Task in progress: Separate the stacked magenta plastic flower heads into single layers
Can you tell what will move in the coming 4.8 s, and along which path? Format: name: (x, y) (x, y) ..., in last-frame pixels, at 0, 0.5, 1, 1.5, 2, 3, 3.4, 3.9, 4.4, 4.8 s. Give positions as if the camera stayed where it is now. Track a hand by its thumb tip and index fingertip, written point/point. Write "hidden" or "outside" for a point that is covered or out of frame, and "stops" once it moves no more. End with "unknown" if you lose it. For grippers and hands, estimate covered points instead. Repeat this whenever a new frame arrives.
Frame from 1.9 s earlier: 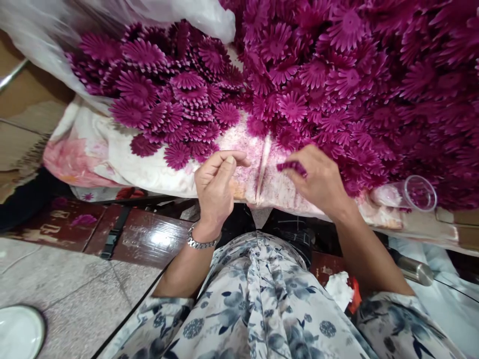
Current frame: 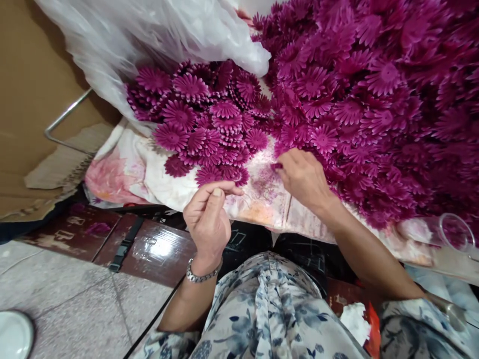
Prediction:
stack of magenta plastic flower heads: (277, 167) (261, 184) (303, 176) (331, 193) (357, 217) (332, 196) (321, 188) (331, 194) (322, 197) (293, 208)
left hand: (220, 190)/(230, 187) (230, 185)/(242, 181) (271, 201)/(283, 199) (298, 212)/(306, 211) (317, 224)/(326, 223) (311, 221)/(323, 221) (304, 220)/(316, 219) (299, 218)/(309, 216) (291, 213)/(297, 210) (286, 209)/(292, 206)
right hand: (281, 174)/(277, 176) (266, 176)/(260, 176) (307, 180)/(305, 181) (335, 197)/(333, 198) (352, 218)/(352, 218) (336, 202)/(332, 202) (326, 188)/(324, 193) (326, 195)/(328, 195) (315, 192)/(314, 192) (299, 198)/(300, 203)

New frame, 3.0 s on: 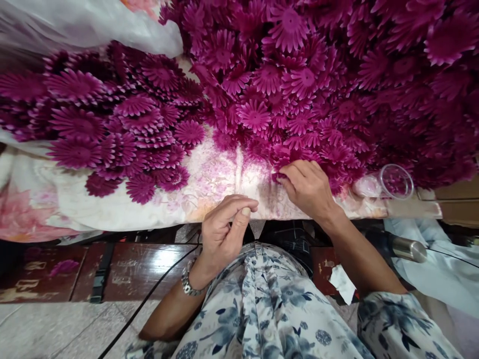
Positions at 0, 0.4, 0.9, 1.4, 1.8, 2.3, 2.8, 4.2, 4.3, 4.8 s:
stack of magenta plastic flower heads: (279, 177) (265, 170) (273, 176) (265, 181) (239, 199) (292, 154) (333, 165) (300, 187) (292, 190) (278, 176)
left hand: (247, 211)/(259, 207) (237, 212)/(250, 208) (231, 212)/(242, 206) (217, 209)/(229, 203) (211, 207)/(224, 200) (216, 212)/(228, 205) (284, 181)/(297, 160) (306, 119)/(311, 117) (298, 121)/(306, 117) (234, 182)/(241, 177)
right hand: (282, 181)/(282, 182) (268, 170)/(271, 175) (267, 178)/(271, 177) (256, 177)/(259, 177) (242, 188)/(246, 192) (274, 153)/(280, 152) (322, 161)/(325, 158) (300, 187)/(299, 185) (289, 187)/(288, 187) (281, 174)/(279, 175)

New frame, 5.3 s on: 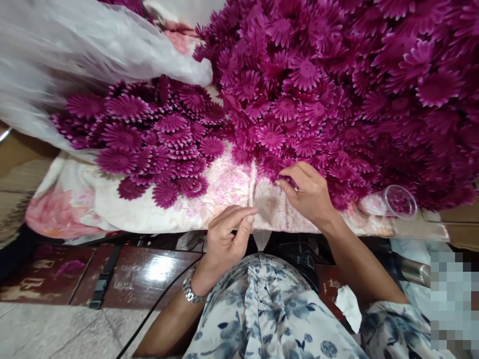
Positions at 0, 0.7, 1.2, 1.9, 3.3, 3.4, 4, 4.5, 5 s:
stack of magenta plastic flower heads: (287, 181) (294, 181) (274, 188) (282, 194) (288, 204) (290, 204) (286, 211) (282, 211) (282, 202)
left hand: (251, 218)/(260, 213) (251, 206)/(257, 204) (250, 212)/(258, 208) (268, 209)/(274, 207) (294, 204)/(296, 190) (294, 206)/(298, 190) (293, 210)/(294, 193) (289, 216)/(290, 194) (288, 204)/(285, 186)
right hand: (277, 179)/(275, 179) (280, 179)/(280, 178) (273, 188)/(273, 187) (283, 194)/(284, 191) (287, 212)/(293, 205) (288, 209)/(296, 208) (296, 206)/(290, 211) (291, 207)/(288, 211) (285, 210)/(286, 202)

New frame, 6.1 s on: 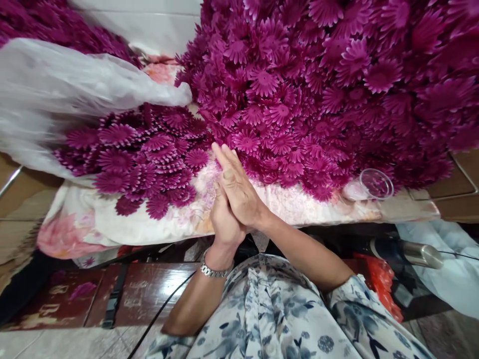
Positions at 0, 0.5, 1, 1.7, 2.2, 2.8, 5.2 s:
stack of magenta plastic flower heads: hidden hidden hidden (250, 192) (275, 194) (277, 193) hidden
left hand: (213, 176)/(234, 164) (210, 179)/(229, 159) (198, 172)/(224, 155) (238, 173)/(254, 176) (262, 174)/(279, 179) (274, 188)/(278, 179) (184, 214)/(200, 196)
right hand: (213, 171)/(209, 146) (216, 163)/(205, 144) (199, 183)/(193, 161) (244, 191)/(244, 178) (352, 191)/(360, 176) (371, 192)/(395, 162) (188, 228)/(169, 202)

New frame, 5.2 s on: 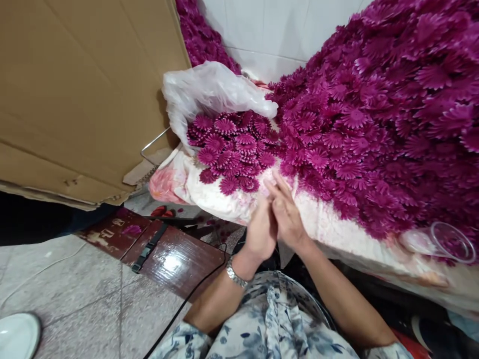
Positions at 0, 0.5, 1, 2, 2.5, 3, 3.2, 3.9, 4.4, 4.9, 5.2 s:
stack of magenta plastic flower heads: hidden hidden hidden (343, 216) (338, 218) (334, 222) (332, 223) (326, 219) (331, 223) (322, 221) (320, 216)
left hand: (266, 195)/(281, 186) (262, 197)/(278, 182) (293, 198)/(307, 191) (344, 213)/(332, 208) (341, 218)/(336, 207) (340, 224)/(337, 210) (335, 223)/(334, 209) (322, 218)/(327, 205) (332, 221)/(330, 218) (325, 217)/(321, 221) (320, 210)/(313, 214)
right hand: (272, 205)/(264, 181) (271, 224)/(269, 188) (285, 212)/(280, 179) (346, 222)/(353, 203) (336, 221)/(336, 219) (341, 221)/(335, 222) (344, 220)/(339, 222) (352, 218)/(347, 219) (343, 220)/(339, 222) (353, 219)/(350, 223) (361, 216)/(357, 219)

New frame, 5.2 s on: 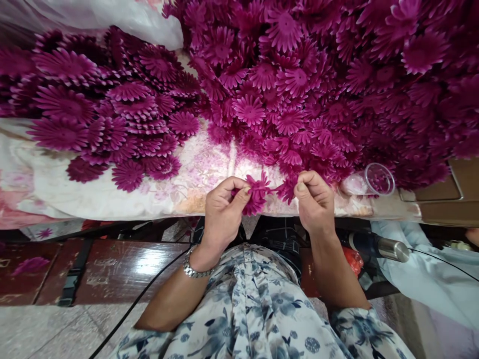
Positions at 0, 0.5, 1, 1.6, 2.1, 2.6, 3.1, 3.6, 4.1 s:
stack of magenta plastic flower heads: (256, 193) (271, 190) (267, 192) (265, 187) (258, 186) (245, 187) (245, 189) (264, 204) (262, 195)
magenta plastic flower layer: (288, 188) (286, 189) hidden hidden (290, 186) (295, 192) (295, 195) (287, 190) (290, 200)
left hand: (255, 187)/(249, 193) (260, 189)/(263, 192) (260, 188)/(259, 194) (259, 186)/(257, 191) (255, 185)/(252, 189) (244, 185)/(238, 189) (245, 187)/(234, 189) (261, 207)/(253, 203) (257, 198)/(256, 200)
right hand: (301, 182)/(299, 185) (289, 182)/(287, 185) (285, 182)/(284, 186) (291, 180)/(278, 177) (286, 187)/(286, 179) (291, 186)/(290, 197) (296, 184)/(297, 206) (284, 188)/(288, 205) (279, 199)/(275, 177)

